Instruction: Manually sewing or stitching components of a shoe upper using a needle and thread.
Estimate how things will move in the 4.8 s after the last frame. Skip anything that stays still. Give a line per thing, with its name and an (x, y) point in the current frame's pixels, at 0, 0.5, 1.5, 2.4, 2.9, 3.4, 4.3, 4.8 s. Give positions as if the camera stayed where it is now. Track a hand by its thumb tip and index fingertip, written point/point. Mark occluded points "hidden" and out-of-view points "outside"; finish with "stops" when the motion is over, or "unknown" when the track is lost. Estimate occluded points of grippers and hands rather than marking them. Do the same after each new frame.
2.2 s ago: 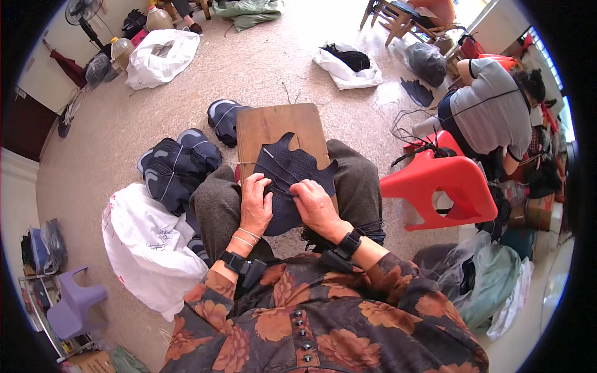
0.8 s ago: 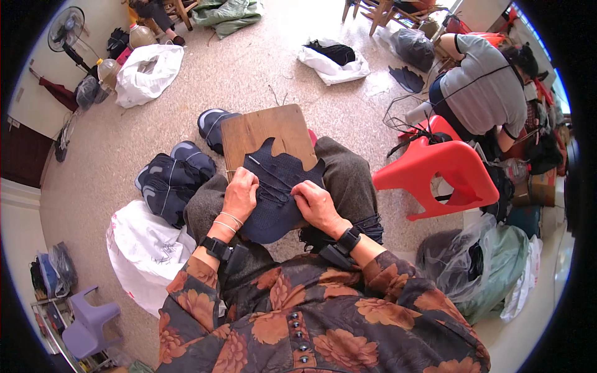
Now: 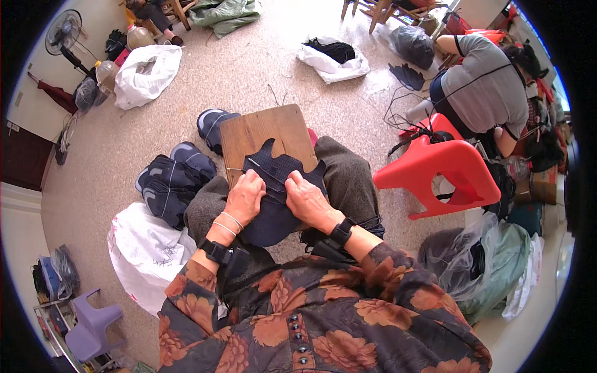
right hand: (290, 195)/(291, 189) (297, 196)/(297, 192) (291, 191)/(292, 187) (299, 196)/(297, 193) (298, 198)/(295, 194) (298, 199)/(296, 195) (292, 203)/(292, 196) (285, 209)/(284, 205)

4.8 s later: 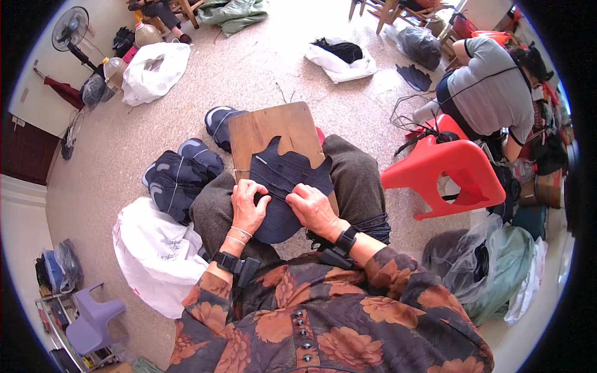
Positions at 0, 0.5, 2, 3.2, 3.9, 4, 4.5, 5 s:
black lacing cord: (277, 191) (281, 193) (280, 191) (281, 187) (282, 188) (284, 187) (291, 187) (292, 190)
left hand: (269, 198)/(263, 193) (268, 198)/(265, 187) (282, 211)/(265, 187) unknown
right hand: (292, 205)/(292, 201) (301, 202)/(297, 199) (296, 201)/(298, 198) (292, 190)/(296, 187) (299, 189)/(302, 186) (303, 184)/(304, 182) (309, 183)/(308, 180) (316, 186)/(310, 181)

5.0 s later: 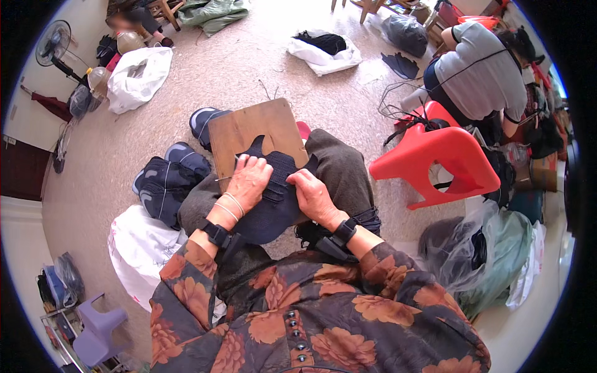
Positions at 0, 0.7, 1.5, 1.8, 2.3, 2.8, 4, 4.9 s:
long metal needle: (242, 159) (240, 157) (243, 153) (246, 150) (256, 166) (253, 170) (239, 180) (241, 176)
black lacing cord: (275, 189) (269, 189) (264, 188) (261, 186) (265, 188) (264, 189) (254, 183) (274, 174)
left hand: (258, 180)/(266, 173) (250, 176)/(252, 176) (250, 161)/(246, 158) (243, 154)/(245, 153) (250, 167)/(250, 165) (248, 170)/(246, 171) (240, 180)/(245, 175) (253, 177)/(245, 181)
right hand: (300, 183)/(293, 179) (295, 184)/(290, 179) (271, 189)/(272, 184) (271, 190)/(273, 186) (281, 182)/(279, 176) (286, 181)/(281, 173) (267, 187)/(264, 177) (281, 172)/(279, 164)

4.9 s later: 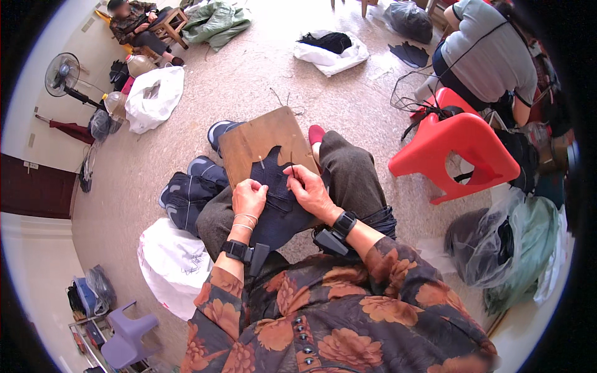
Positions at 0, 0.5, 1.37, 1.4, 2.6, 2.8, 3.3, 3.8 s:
long metal needle: (255, 186) (256, 181) (265, 183) (264, 183) (268, 192) (269, 192) (273, 194) (280, 195)
black lacing cord: (285, 182) (289, 174) (288, 174) (288, 174) (278, 202) stops
left hand: (266, 186)/(260, 190) (267, 175)/(264, 172) (260, 181)/(260, 180) (261, 183)/(260, 181) (269, 192)/(270, 192) stops
right hand: (291, 179)/(288, 172) (291, 178)/(287, 173) (291, 175)/(287, 174) (291, 175)/(286, 174) (288, 198)/(283, 187) (288, 199)/(285, 187) (287, 196)/(288, 189) (293, 193)/(290, 190)

